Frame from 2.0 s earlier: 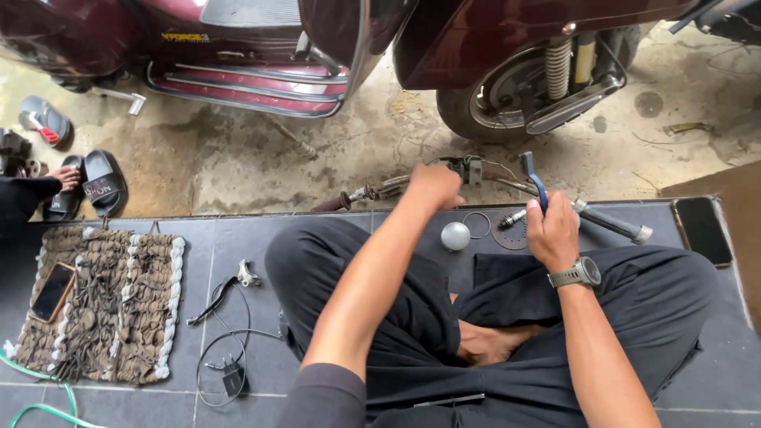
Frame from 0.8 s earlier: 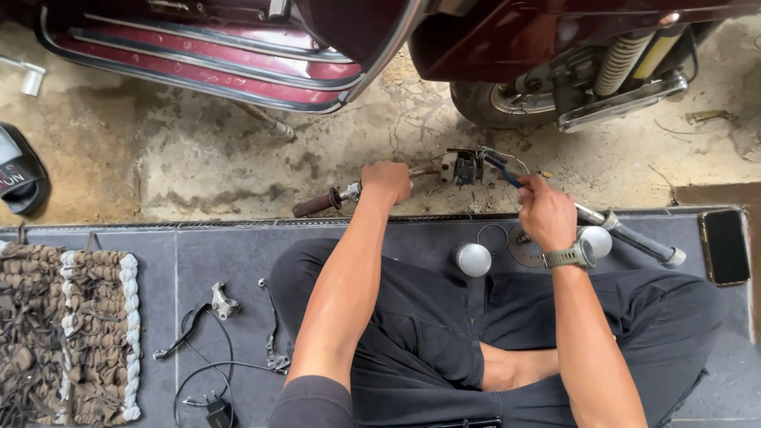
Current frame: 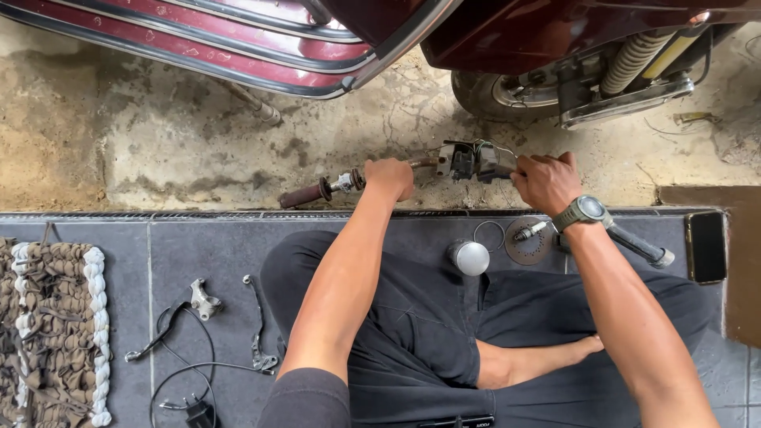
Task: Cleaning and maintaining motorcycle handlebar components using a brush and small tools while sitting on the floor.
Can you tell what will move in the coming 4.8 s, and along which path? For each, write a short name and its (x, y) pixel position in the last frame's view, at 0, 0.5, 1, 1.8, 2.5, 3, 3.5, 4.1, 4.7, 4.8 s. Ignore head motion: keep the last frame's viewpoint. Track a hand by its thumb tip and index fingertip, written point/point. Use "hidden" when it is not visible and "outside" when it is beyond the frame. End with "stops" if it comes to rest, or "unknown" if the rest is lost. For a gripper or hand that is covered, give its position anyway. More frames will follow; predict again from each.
blue-handled wire brush: (507, 172) (511, 181) (508, 195) (511, 187) (508, 187) (508, 185) (507, 190) (508, 191) (513, 187) (515, 186)
left hand: (404, 183)/(397, 195) (405, 194)/(398, 204) (416, 198)/(401, 204) stops
right hand: (516, 173)/(526, 175) (520, 175)/(530, 178) (515, 193)/(527, 196) (518, 186)/(530, 190) (515, 188)/(528, 192) (516, 184)/(526, 187) (516, 188)/(524, 190) (519, 188)/(528, 190) stops

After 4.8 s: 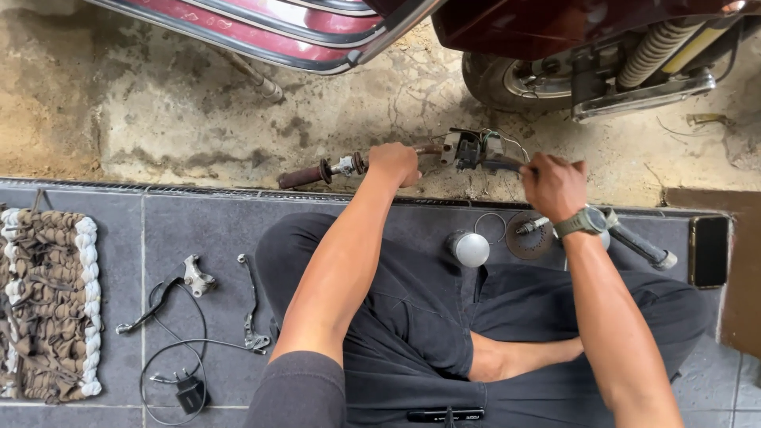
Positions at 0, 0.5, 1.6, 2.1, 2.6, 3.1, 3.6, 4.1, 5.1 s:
right hand: (521, 169)/(531, 170) (521, 169)/(530, 172) (527, 174)/(535, 177) (532, 173)/(537, 177) (524, 173)/(533, 174) (522, 166)/(528, 171) (520, 169)/(526, 173) (521, 167)/(527, 170) (512, 153)/(521, 158)

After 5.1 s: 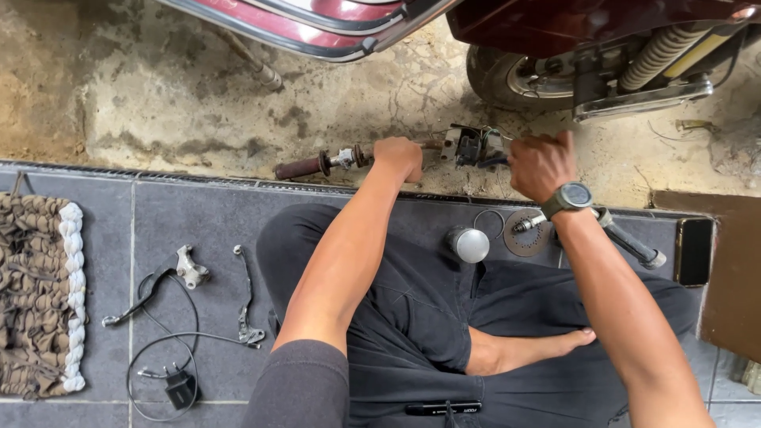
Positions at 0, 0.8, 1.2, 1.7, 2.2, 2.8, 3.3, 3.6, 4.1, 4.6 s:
right hand: (511, 152)/(519, 156) (513, 157)/(518, 160) (520, 147)/(531, 153) (516, 158)/(526, 159) (524, 158)/(537, 161) (525, 163)/(534, 168) (526, 158)/(536, 162) (526, 159)/(535, 161) (517, 161)/(530, 165) (516, 161)/(527, 165)

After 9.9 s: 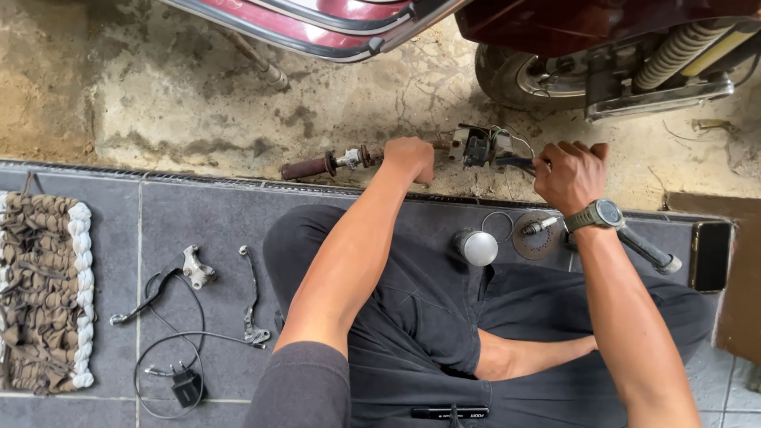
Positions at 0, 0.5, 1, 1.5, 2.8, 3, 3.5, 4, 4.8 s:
blue-handled wire brush: (526, 164) (518, 163) (523, 163) (520, 150) (535, 146) (536, 155) (525, 181) (538, 184) (524, 179)
left hand: (424, 171)/(414, 175) (421, 168)/(413, 175) (421, 170)/(409, 174) (424, 169)/(416, 155) (421, 170)/(411, 150) (421, 170)/(409, 150) (419, 169)/(407, 149) (421, 170)/(409, 151) (420, 171)/(402, 170)
right hand: (537, 156)/(547, 160) (521, 159)/(532, 166) (533, 158)/(544, 161) (530, 150)/(533, 157) (547, 150)/(550, 154) (544, 162)/(549, 160) (528, 189)/(529, 185) (545, 191)/(541, 184) (531, 192)/(529, 176)

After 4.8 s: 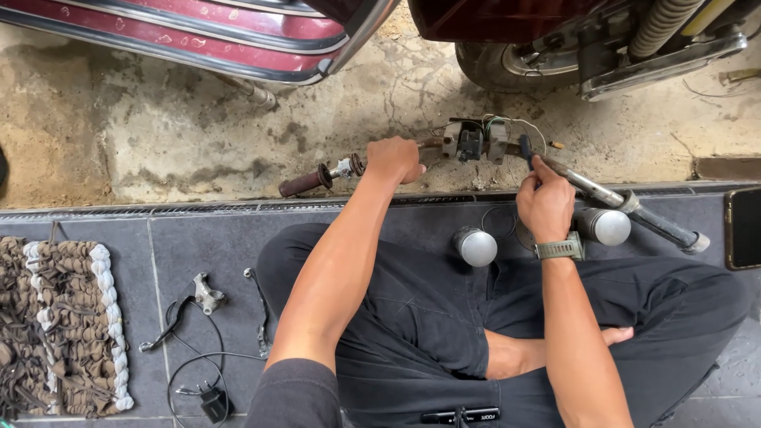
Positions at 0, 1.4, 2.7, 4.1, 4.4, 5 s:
blue-handled wire brush: (530, 162) (522, 157) (530, 168) (532, 168) (537, 176) (537, 176)
right hand: (538, 176)/(536, 157) (530, 167)/(527, 154) (528, 185)/(533, 165) (528, 185)/(535, 165) (533, 192)/(539, 172) (532, 194)/(539, 174)

